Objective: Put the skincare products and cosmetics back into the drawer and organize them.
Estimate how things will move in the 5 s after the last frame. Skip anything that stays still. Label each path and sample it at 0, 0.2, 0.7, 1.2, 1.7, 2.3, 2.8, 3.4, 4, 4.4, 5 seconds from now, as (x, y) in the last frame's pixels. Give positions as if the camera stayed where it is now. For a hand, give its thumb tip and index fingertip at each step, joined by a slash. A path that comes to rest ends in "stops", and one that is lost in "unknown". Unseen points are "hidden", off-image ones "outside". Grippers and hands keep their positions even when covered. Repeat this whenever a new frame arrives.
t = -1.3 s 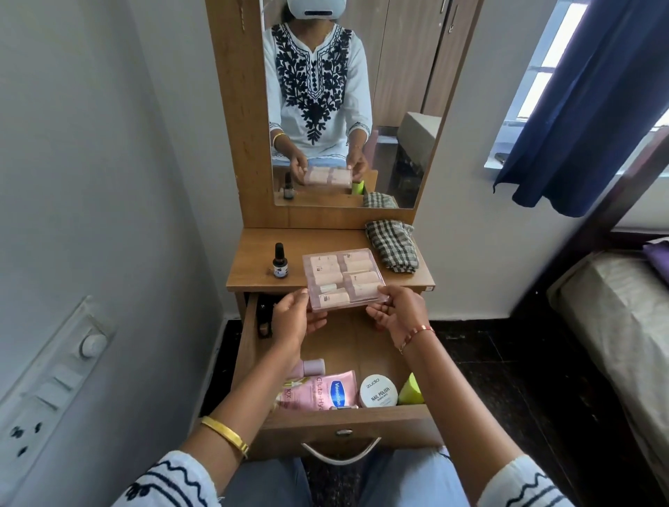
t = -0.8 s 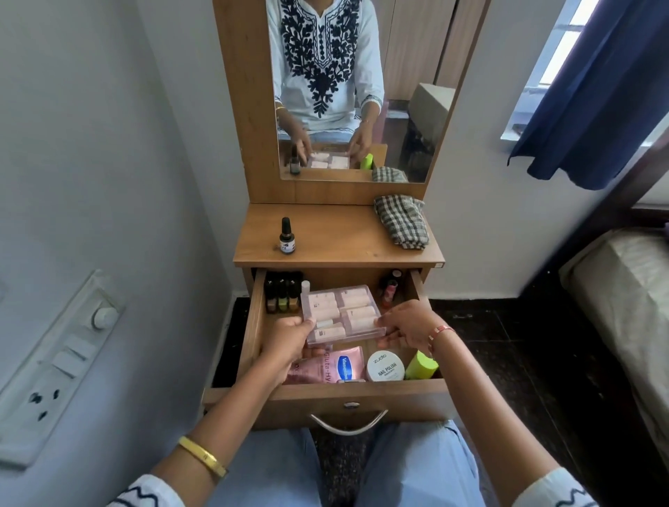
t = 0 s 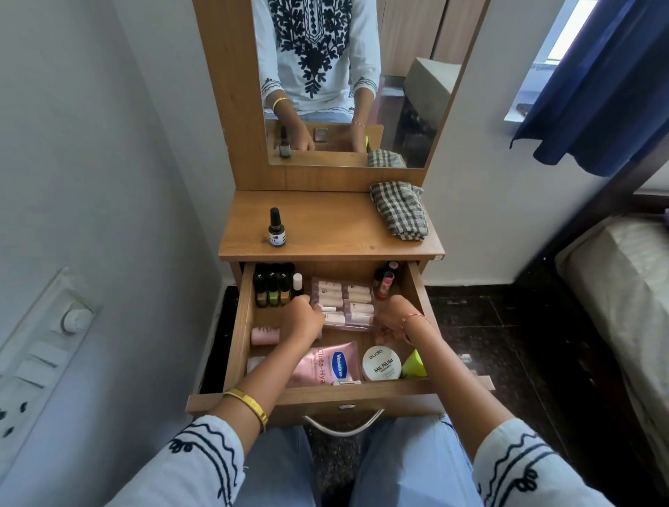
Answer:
small black bottle with white label: (276, 229) (276, 229) (276, 229) (276, 229) (276, 229) (276, 229) (277, 231) (294, 265) (373, 284) (394, 317) (397, 324)
left hand: (315, 304)/(314, 307) (315, 311)/(312, 312) (302, 318)/(305, 323) (305, 332)/(310, 330) (307, 330)/(307, 319) (285, 278)/(291, 275) (252, 256)/(264, 247) (281, 272)/(282, 252) (345, 297)/(350, 281) (330, 324)/(333, 306) (316, 332)/(319, 305)
right hand: (376, 319)/(374, 324) (376, 312)/(375, 316) (378, 314)/(374, 312) (375, 311)/(377, 313) (375, 307)/(380, 309) (316, 247)/(311, 247) (273, 234)/(280, 222) (302, 261)/(293, 262) (368, 280)/(369, 273) (404, 306)/(398, 302) (396, 295)/(393, 279)

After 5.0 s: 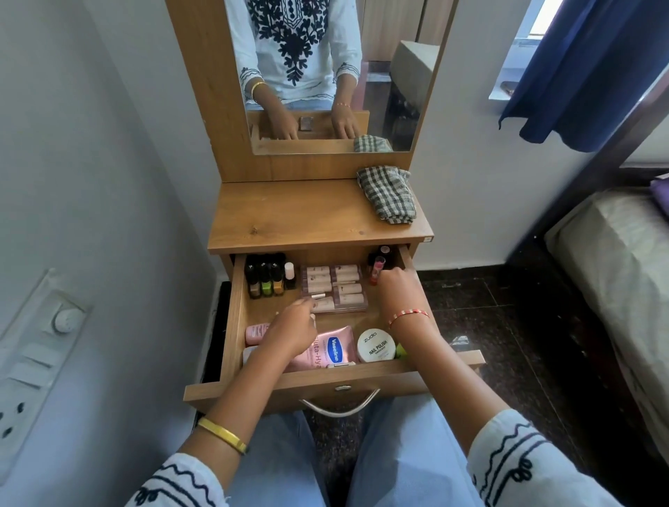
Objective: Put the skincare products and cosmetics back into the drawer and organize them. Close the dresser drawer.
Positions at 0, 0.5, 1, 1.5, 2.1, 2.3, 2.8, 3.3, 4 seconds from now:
wooden dresser drawer with metal handle: (331, 338) (331, 338) (331, 335) (330, 320) (329, 311) (328, 297) (324, 272) (323, 266) (325, 259)
left hand: (310, 319)/(312, 293) (292, 331)/(298, 314) (302, 342)/(317, 344) (274, 344)/(285, 340) (277, 325)/(290, 338) (276, 298)/(284, 314) (280, 262)/(285, 273) (286, 255)/(290, 263) (310, 221)/(316, 211)
right hand: (387, 278)/(384, 263) (317, 367)/(322, 360) (334, 371)/(321, 343) (386, 322)/(390, 339) (375, 316)/(377, 322) (369, 292)/(377, 305) (366, 262)/(359, 260) (357, 258)/(355, 253) (353, 220)/(360, 204)

